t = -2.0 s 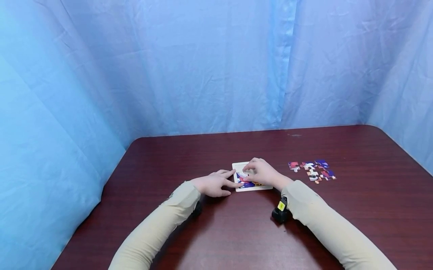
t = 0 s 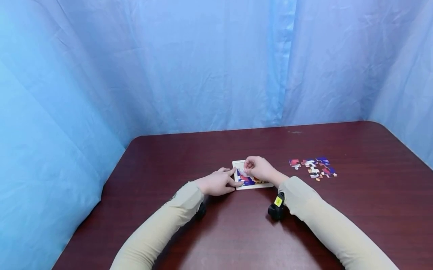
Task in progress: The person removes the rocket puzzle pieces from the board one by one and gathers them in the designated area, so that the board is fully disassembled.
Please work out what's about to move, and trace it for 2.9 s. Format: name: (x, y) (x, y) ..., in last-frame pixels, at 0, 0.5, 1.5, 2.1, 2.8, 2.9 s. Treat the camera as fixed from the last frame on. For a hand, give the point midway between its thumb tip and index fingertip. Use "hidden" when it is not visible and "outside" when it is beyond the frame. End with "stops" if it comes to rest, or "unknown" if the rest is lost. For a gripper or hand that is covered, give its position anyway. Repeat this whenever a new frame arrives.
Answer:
purple and white puzzle piece: (242, 173) (242, 172) (242, 172) (242, 172) (243, 164) (245, 161)
right hand: (248, 170) (247, 170) (246, 172) (245, 171) (246, 163) (247, 161)

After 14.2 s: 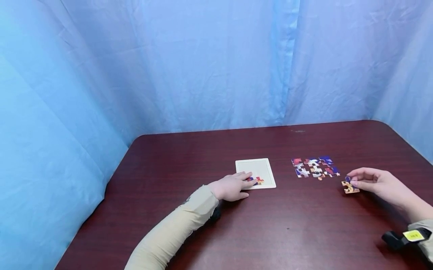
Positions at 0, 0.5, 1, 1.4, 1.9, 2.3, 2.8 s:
right hand: (349, 178) (347, 179) (343, 178) (342, 180) stops

